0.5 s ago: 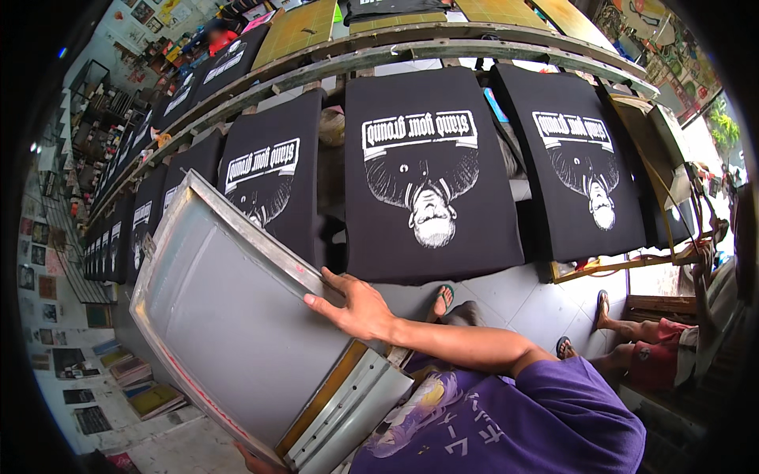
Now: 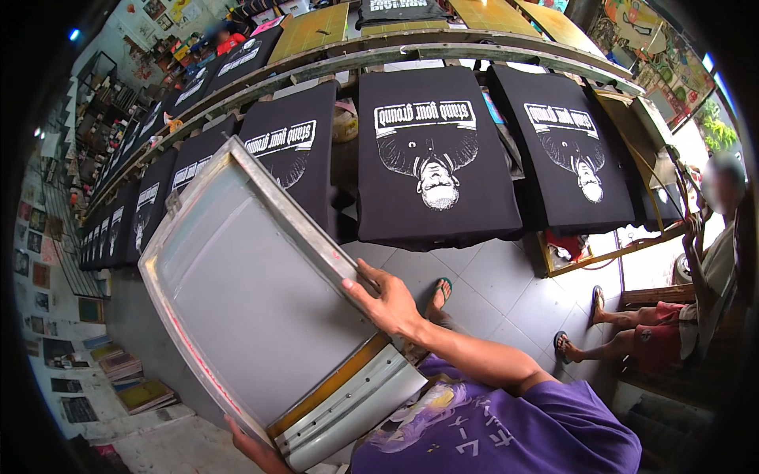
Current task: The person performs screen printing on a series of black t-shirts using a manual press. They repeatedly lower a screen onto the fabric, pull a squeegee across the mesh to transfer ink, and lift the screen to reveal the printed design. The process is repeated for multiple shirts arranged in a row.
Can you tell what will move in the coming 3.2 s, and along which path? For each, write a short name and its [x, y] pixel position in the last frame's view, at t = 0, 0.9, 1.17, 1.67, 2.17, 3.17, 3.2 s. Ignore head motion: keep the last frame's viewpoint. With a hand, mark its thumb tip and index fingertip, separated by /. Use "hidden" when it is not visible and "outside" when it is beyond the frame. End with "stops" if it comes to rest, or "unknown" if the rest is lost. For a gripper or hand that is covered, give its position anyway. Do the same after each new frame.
metal printing screen with squeegee: [263, 302] [403, 191] [425, 134] [420, 104] [409, 108] [241, 147] [241, 147]
left hand: [224, 416]/[236, 407] [337, 237]/[343, 255] [367, 184]/[353, 188] [371, 165]/[362, 172] [374, 169]/[362, 169] [211, 368]/[221, 370] [206, 368]/[216, 370]
right hand: [345, 283]/[365, 260] [557, 205]/[547, 230] [554, 167]/[553, 193] [537, 142]/[533, 162] [519, 153]/[540, 139] [225, 332]/[235, 337] [221, 329]/[230, 334]

